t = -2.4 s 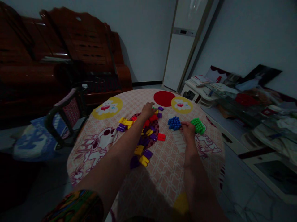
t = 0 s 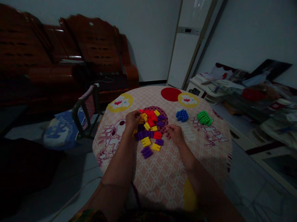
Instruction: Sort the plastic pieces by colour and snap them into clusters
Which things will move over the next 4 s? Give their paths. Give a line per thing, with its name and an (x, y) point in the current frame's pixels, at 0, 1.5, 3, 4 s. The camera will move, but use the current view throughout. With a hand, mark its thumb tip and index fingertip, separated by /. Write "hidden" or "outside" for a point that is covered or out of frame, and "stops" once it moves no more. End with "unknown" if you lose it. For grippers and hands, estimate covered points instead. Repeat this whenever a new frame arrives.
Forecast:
yellow plastic piece: (143, 117) (185, 122) (190, 126) (190, 125)
yellow plastic piece: hidden (142, 115) (142, 117) (169, 120)
left hand: (140, 117)/(141, 114) (164, 125)/(165, 122) (143, 117)/(141, 114) (168, 122)/(170, 117)
right hand: (167, 129)/(164, 128) (187, 122)/(186, 125) (198, 124)/(194, 126) (198, 124)/(195, 126)

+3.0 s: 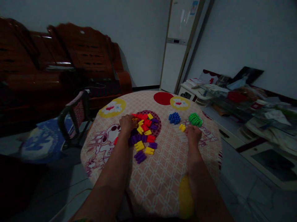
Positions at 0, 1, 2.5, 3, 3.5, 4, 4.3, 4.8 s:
yellow plastic piece: (135, 121) (161, 123) (179, 128) stops
yellow plastic piece: (128, 118) (128, 118) (128, 118) (127, 117) (132, 119) (136, 121) (139, 119) (169, 127)
left hand: (136, 121)/(134, 118) (161, 125)/(162, 120) (172, 123)/(171, 116) (125, 119)/(124, 117) (129, 118)/(129, 115) (137, 123)/(137, 121) (139, 122)/(137, 116) (165, 125)/(169, 124)

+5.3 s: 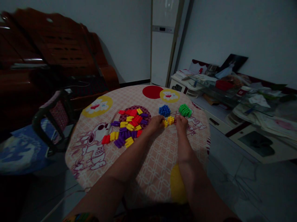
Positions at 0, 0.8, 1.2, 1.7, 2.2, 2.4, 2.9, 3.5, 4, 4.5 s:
yellow plastic piece: (123, 124) (123, 124) (129, 117) (162, 122) (165, 123) (166, 122) (165, 123) (165, 123) (165, 123) hidden
yellow plastic piece: (129, 118) (129, 118) (129, 118) (129, 118) (129, 118) (129, 118) (129, 118) (124, 123) (159, 115) (164, 119)
left hand: (162, 124)/(165, 122) (147, 115)/(149, 110) (130, 117)/(129, 117) (158, 122)/(163, 120) (161, 124)/(164, 121) (162, 124)/(165, 122) (145, 117)/(146, 112) (124, 125)/(124, 123) (157, 116)/(159, 113) (161, 120)/(165, 117)

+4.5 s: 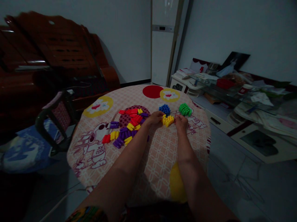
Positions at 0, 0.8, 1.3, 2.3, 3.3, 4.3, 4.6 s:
yellow plastic piece: (130, 126) (130, 126) (129, 119) (173, 120) (170, 122) hidden hidden
yellow plastic piece: (115, 135) (115, 135) (115, 135) (115, 135) (116, 136) (161, 130) (159, 123)
left hand: (161, 119)/(165, 116) (151, 118)/(153, 114) (132, 121)/(129, 116) (174, 123)/(172, 122) (118, 131)/(115, 131) (159, 131)/(160, 130) (155, 125)/(158, 124)

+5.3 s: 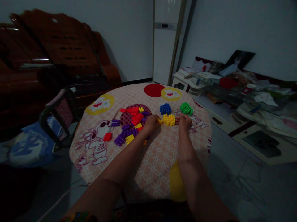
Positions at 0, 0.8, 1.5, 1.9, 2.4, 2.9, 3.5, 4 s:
yellow plastic piece: (129, 139) (129, 139) (135, 134) (166, 126) (167, 125) (167, 124) hidden hidden
yellow plastic piece: (138, 126) (138, 126) (138, 126) (138, 126) (138, 126) (140, 125) (143, 124) (162, 119)
left hand: (158, 124)/(159, 120) (136, 128)/(138, 128) (134, 136)/(136, 132) (163, 126)/(167, 126) (170, 125)/(172, 124) (139, 126)/(140, 126) (142, 125)/(145, 122) (158, 116)/(160, 116)

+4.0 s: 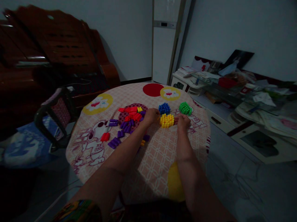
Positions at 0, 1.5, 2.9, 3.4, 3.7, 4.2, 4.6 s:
yellow plastic piece: (140, 109) (155, 123) (156, 116) stops
yellow plastic piece: (142, 143) (142, 143) (142, 141) (148, 143) (162, 134) (160, 129) (161, 128)
left hand: (157, 116)/(159, 115) (155, 125)/(156, 123) (142, 143)/(142, 138) (147, 141)/(149, 140) (159, 134)/(163, 134) (156, 130)/(159, 130) (162, 131)/(159, 130)

